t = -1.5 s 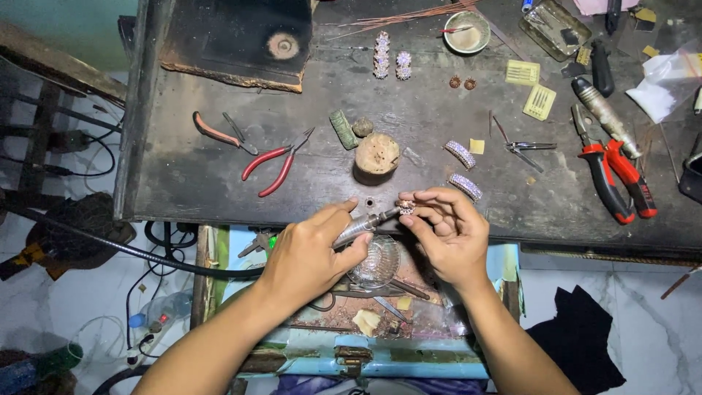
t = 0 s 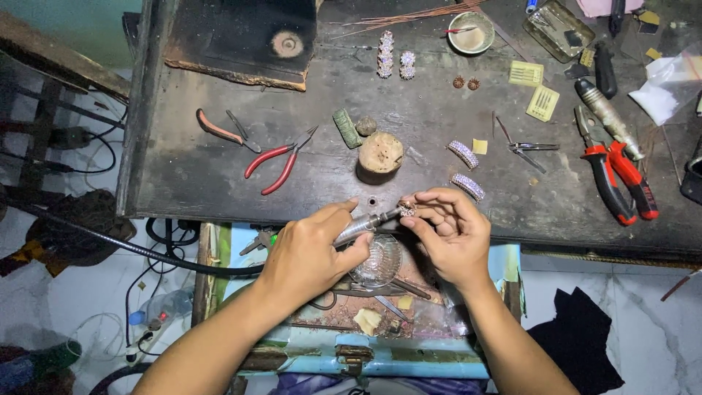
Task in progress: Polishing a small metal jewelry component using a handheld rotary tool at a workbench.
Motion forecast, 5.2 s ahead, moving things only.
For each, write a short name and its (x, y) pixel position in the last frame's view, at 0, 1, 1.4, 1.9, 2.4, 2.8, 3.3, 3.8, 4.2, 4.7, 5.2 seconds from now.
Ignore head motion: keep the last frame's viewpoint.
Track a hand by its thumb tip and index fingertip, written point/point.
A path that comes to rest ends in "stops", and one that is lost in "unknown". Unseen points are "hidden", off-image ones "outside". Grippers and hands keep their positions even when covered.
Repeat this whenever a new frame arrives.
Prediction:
right hand: (406, 218)/(420, 196) (405, 220)/(425, 197) (401, 221)/(425, 198) (401, 219)/(414, 209) (403, 217)/(414, 200) (403, 218)/(416, 207) (403, 219)/(417, 213) (404, 221)/(419, 217) (407, 219)/(425, 217) (406, 221)/(422, 216) (400, 222)/(412, 203)

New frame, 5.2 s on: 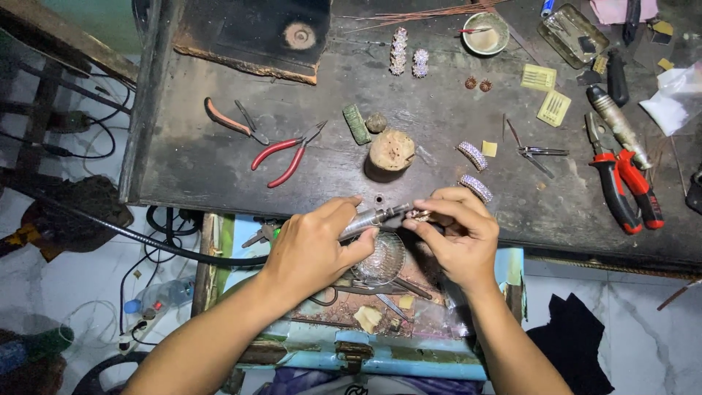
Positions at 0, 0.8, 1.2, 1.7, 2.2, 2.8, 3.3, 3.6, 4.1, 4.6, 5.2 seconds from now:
right hand: (408, 220)/(421, 202) (414, 216)/(429, 205) (412, 217)/(429, 208) (415, 218)/(427, 207) (411, 219)/(427, 210) (409, 220)/(427, 212) (407, 221)/(426, 215) (408, 222)/(427, 217) (411, 219)/(428, 212) (410, 216)/(418, 203) (410, 219)/(422, 208)

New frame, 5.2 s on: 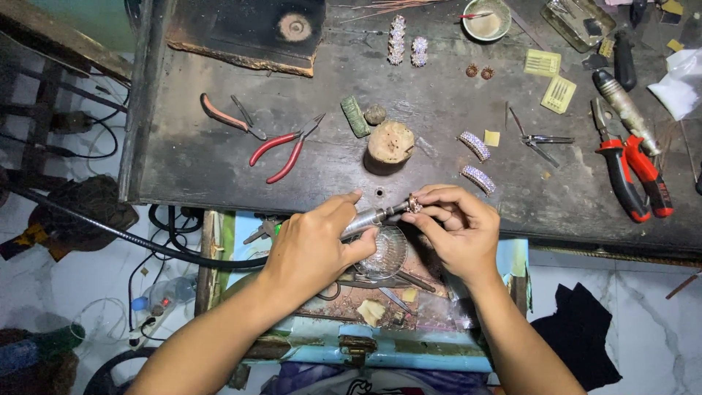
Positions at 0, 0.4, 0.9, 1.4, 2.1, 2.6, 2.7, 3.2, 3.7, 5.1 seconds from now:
small jeweled metal ring: (415, 204) (415, 204) (415, 207) (413, 206) (415, 212) (413, 210) (413, 210) (415, 207) (413, 206) (452, 237)
right hand: (410, 212)/(422, 201) (410, 213)/(423, 205) (407, 213)/(425, 207) (407, 213)/(426, 215) (405, 217)/(423, 220) (406, 215)/(425, 219) (407, 215)/(425, 219) (411, 215)/(426, 209) (412, 214)/(425, 208) (439, 245)/(479, 245)

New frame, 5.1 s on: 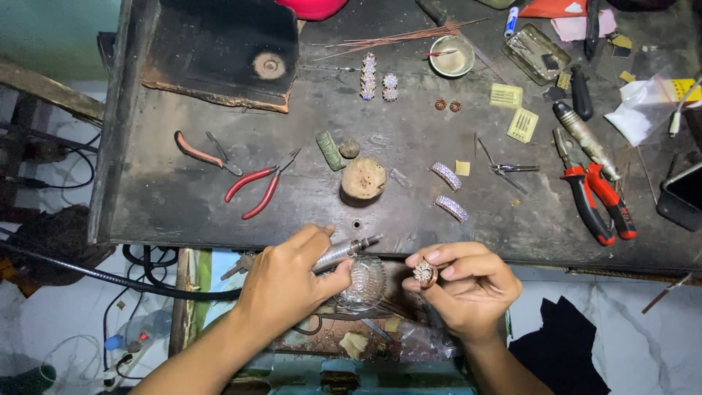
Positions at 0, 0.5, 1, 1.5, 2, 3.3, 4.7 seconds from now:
silver rotary tool handpiece: (338, 252) (338, 252) (338, 251) (338, 253) (275, 261) (275, 265) (336, 256)
small jeweled metal ring: (424, 273) (425, 270) (422, 269) (419, 270) (323, 267) (325, 267) (407, 279)
left hand: (346, 266)/(326, 252) (348, 265)/(328, 248) (349, 265)/(328, 245) (348, 265)/(330, 239) (284, 269)/(268, 264) (284, 271)/(268, 266) (347, 269)/(325, 261)
right hand: (412, 281)/(450, 281) (414, 284)/(453, 273) (418, 281)/(446, 275) (415, 284)/(449, 269) (319, 281)/(337, 254) (319, 283)/(339, 256) (407, 288)/(431, 262)

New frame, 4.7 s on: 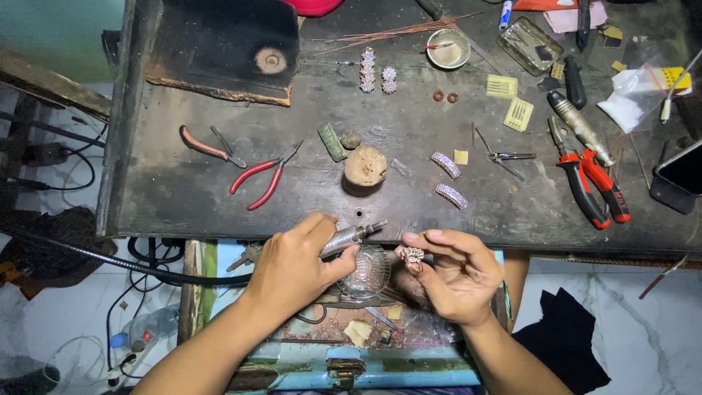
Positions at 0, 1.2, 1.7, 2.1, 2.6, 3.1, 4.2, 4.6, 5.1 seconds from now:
small jeweled metal ring: (411, 257) (413, 256) (416, 248) (413, 253) (416, 259) (415, 251) (405, 236) stops
right hand: (412, 265)/(434, 239) (401, 269)/(424, 257) (413, 258)/(432, 242) (408, 255)/(420, 246) (414, 257)/(460, 229) (407, 254)/(423, 250) (397, 255)/(418, 218) (394, 253)/(410, 229) (395, 257)/(416, 224)

